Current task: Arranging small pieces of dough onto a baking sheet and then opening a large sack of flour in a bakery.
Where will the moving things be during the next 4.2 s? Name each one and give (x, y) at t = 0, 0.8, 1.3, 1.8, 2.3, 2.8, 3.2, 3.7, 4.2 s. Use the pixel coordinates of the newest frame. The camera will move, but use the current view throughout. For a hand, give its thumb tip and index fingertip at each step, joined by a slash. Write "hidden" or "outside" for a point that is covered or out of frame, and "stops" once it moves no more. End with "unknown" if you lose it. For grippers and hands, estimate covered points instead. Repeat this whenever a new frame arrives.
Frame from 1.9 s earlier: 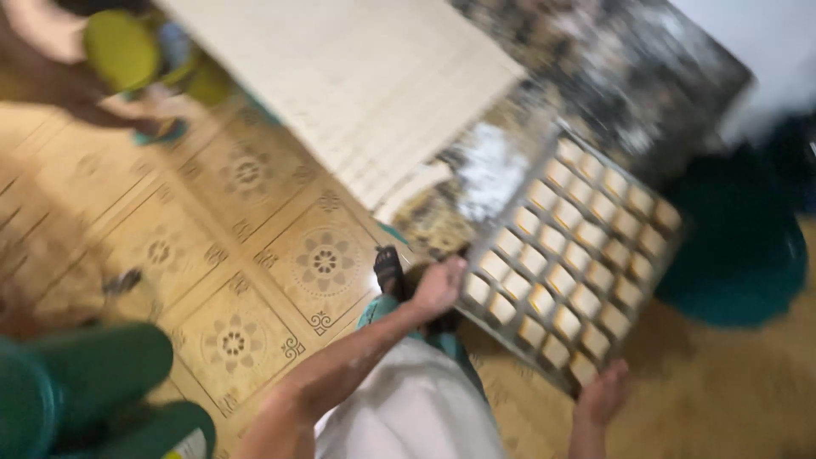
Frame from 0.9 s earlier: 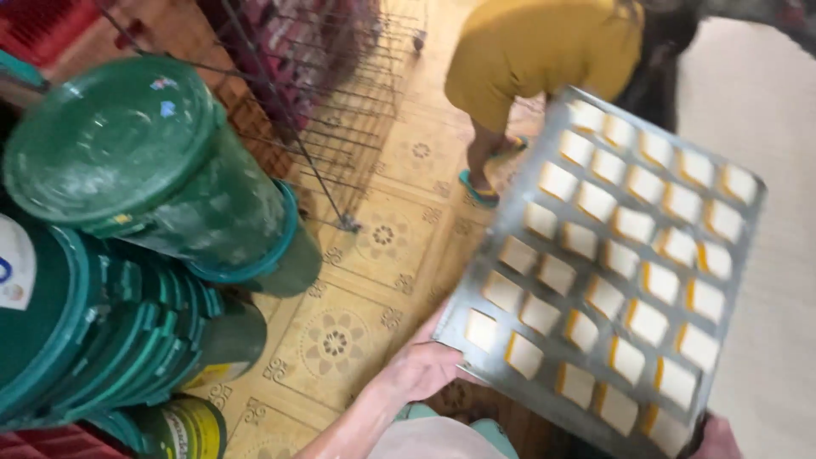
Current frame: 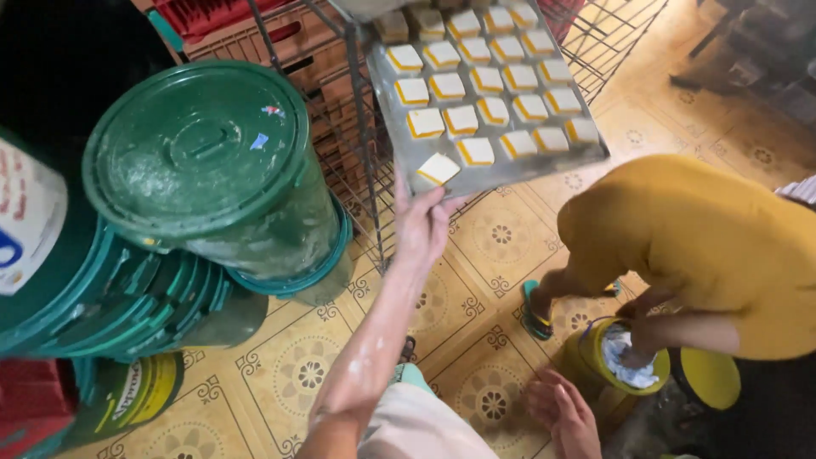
metal baking tray filled with dough squares: (485, 89) (412, 69) hidden hidden hidden hidden hidden hidden hidden
left hand: (444, 191)/(397, 144) (439, 130)/(437, 122) outside outside outside outside outside outside outside
right hand: (558, 385)/(546, 372) (483, 385)/(480, 382) outside outside outside outside outside outside outside

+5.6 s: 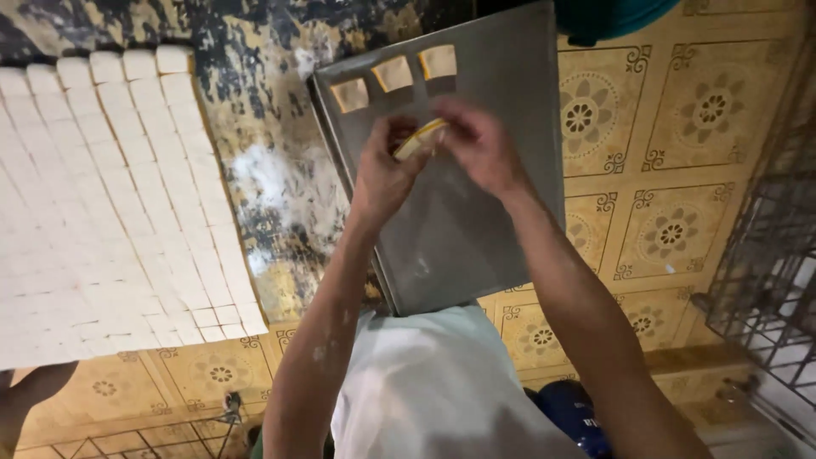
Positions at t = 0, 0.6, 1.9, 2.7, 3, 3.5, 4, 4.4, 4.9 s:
short dough strip: hidden hidden hidden (165, 147) (222, 216) (289, 208) (303, 194) hidden hidden
dough square: hidden (486, 44) (450, 60) stops
dough square: hidden (447, 117) (498, 53) stops
dough square: hidden hidden hidden hidden hidden hidden hidden (333, 164) (400, 119)
left hand: (425, 142)/(415, 118) (448, 120)/(443, 99) (119, 131)/(101, 91) (165, 162)/(166, 138) (170, 163)/(160, 133) (297, 202)/(292, 185) (298, 194)/(295, 178) (314, 181)/(307, 163) (329, 197)/(318, 167)
right hand: (443, 117)/(440, 93) (495, 49)/(502, 22) (368, 158)/(372, 121) (180, 161)/(153, 129) (218, 226)/(217, 208) (310, 220)/(304, 202) (319, 177)/(318, 157) (344, 143)/(343, 125) (392, 127)/(398, 117)

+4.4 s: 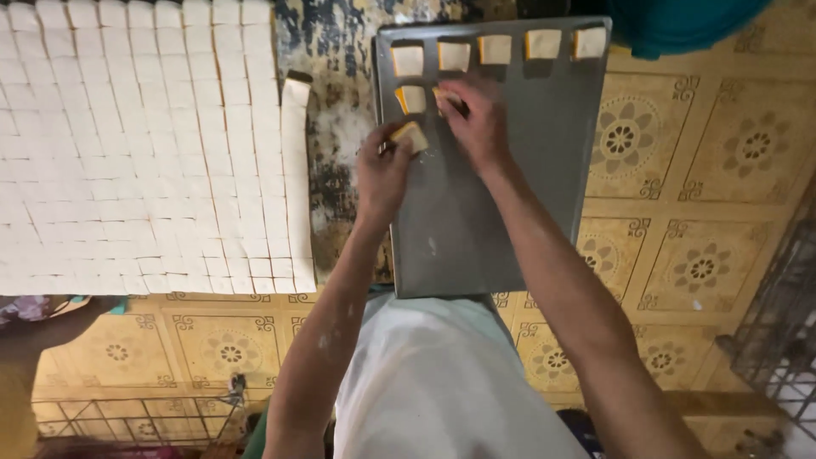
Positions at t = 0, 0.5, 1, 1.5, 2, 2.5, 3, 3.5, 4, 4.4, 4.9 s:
short dough strip: (296, 112) (296, 112) (282, 118) (284, 161) (386, 195) (436, 153) (513, 145) hidden hidden hidden hidden
scored dough strip: hidden hidden hidden hidden hidden (303, 222) (303, 222) (303, 222) (303, 222) (289, 186) (352, 253)
dough square: (409, 136) (484, 98) stops
dough square: hidden hidden hidden hidden hidden (509, 135) (525, 88) stops
dough square: hidden hidden hidden hidden hidden hidden hidden (491, 153) (416, 140) stops
left hand: (404, 140)/(398, 123) (417, 156)/(412, 125) (251, 134)/(247, 94) (271, 173)/(269, 150) (370, 188)/(375, 169) (442, 150)/(433, 139) (510, 142)/(502, 137) (494, 148)/(487, 141) (415, 141)/(398, 133) (304, 222)/(302, 203) (312, 278)/(312, 254)
right hand: (442, 104)/(445, 87) (492, 92)/(498, 84) (267, 113)/(280, 87) (282, 173)/(264, 145) (382, 206)/(387, 186) (514, 144)/(516, 137) (539, 143)/(540, 137) (531, 170)/(527, 164) (568, 126)/(583, 104) (291, 190)/(299, 161) (328, 273)/(339, 242)

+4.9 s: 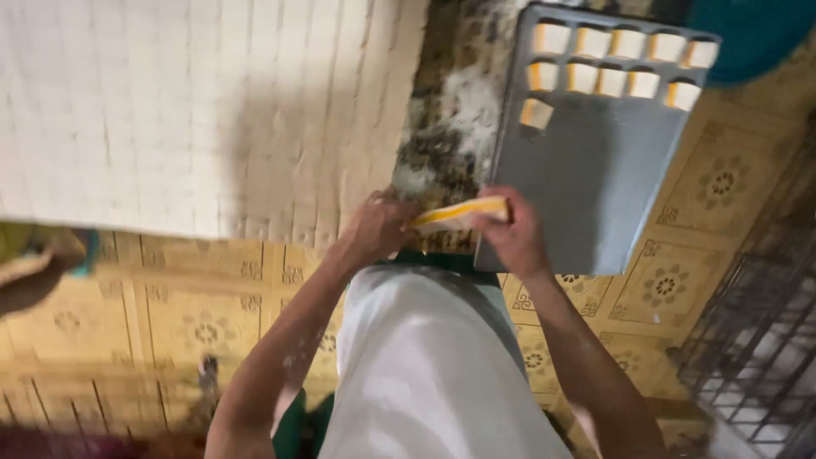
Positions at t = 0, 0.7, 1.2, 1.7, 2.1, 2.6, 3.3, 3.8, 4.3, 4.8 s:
scored dough strip: (459, 213) (558, 179) (524, 160) (556, 158) (577, 171) (576, 170) (579, 181) (487, 184) (517, 191) (557, 184)
dough square: hidden hidden hidden (584, 170) (598, 118) stops
dough square: hidden hidden hidden hidden hidden hidden hidden (531, 175) (525, 148) (525, 148)
left hand: (415, 233)/(420, 209) (583, 173)/(564, 159) (553, 167)/(534, 149) (589, 151)/(582, 143) (603, 169)/(589, 161) (603, 178)/(596, 154) (593, 191)/(592, 176) (512, 167)/(496, 152) (528, 186)/(524, 176) (570, 186)/(570, 162)
right hand: (468, 222)/(482, 194) (587, 178)/(587, 165) (596, 137)/(610, 119) (617, 171)/(624, 157) (638, 138)/(648, 117) (662, 120)/(674, 106) (700, 125)/(707, 118) (553, 185)/(559, 177) (547, 200)/(552, 189) (593, 181)/(599, 166)

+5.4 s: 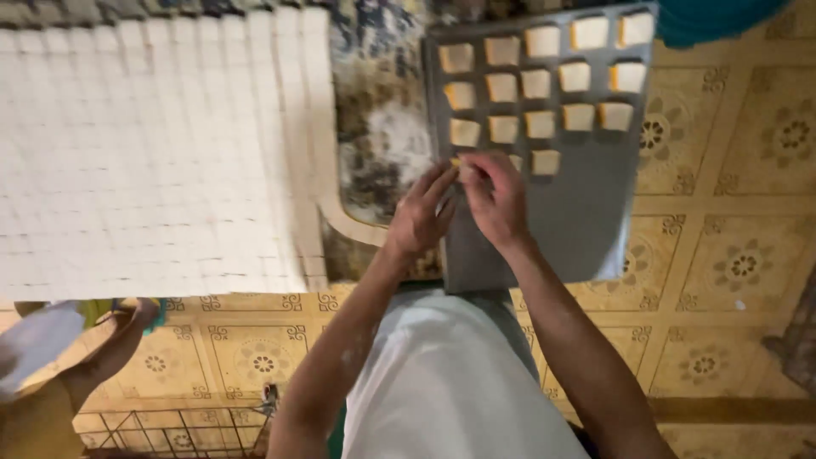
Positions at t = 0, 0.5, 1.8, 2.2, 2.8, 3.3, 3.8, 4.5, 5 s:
long dough strip: (328, 179) (337, 139) (419, 215) (413, 210) (403, 212) (403, 208) (377, 205) (378, 218) (408, 227)
dough square: hidden hidden hidden (588, 173) (584, 155) stops
dough square: hidden hidden hidden hidden (563, 226) (621, 153) stops
left hand: (447, 192)/(448, 167) (275, 82)/(262, 42) (563, 236)/(545, 225) (550, 232)/(542, 203) (544, 223)/(536, 207) (522, 244)/(512, 233) (472, 235)/(467, 226) (457, 253)/(458, 240) (435, 251)/(430, 232)
right hand: (466, 163)/(463, 154) (285, 54)/(300, 18) (568, 230)/(568, 212) (600, 188)/(612, 173) (588, 239)/(585, 232) (549, 231)/(550, 214) (479, 254)/(485, 230) (469, 258)/(473, 240) (514, 215)/(520, 203)

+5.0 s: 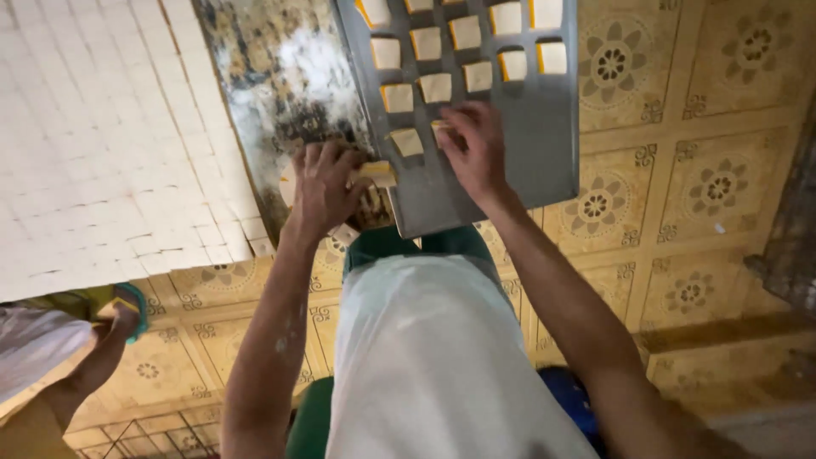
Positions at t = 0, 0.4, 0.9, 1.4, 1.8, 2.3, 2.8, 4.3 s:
long dough strip: (351, 179) (374, 175) (358, 176) (450, 177) (414, 190) (387, 190) (386, 189) (369, 197)
left hand: (367, 190)/(357, 168) (393, 176)/(391, 158) (376, 188)/(370, 164) (464, 188)/(455, 159) (341, 252)/(324, 244) (325, 227)/(315, 219) (467, 189)/(452, 176) (444, 199)/(441, 187)
right hand: (440, 134)/(443, 118) (401, 176)/(399, 158) (481, 130)/(488, 117) (477, 178)/(480, 160) (476, 171)/(475, 159) (472, 182)/(473, 165) (481, 187)/(480, 171) (454, 209)/(452, 187)

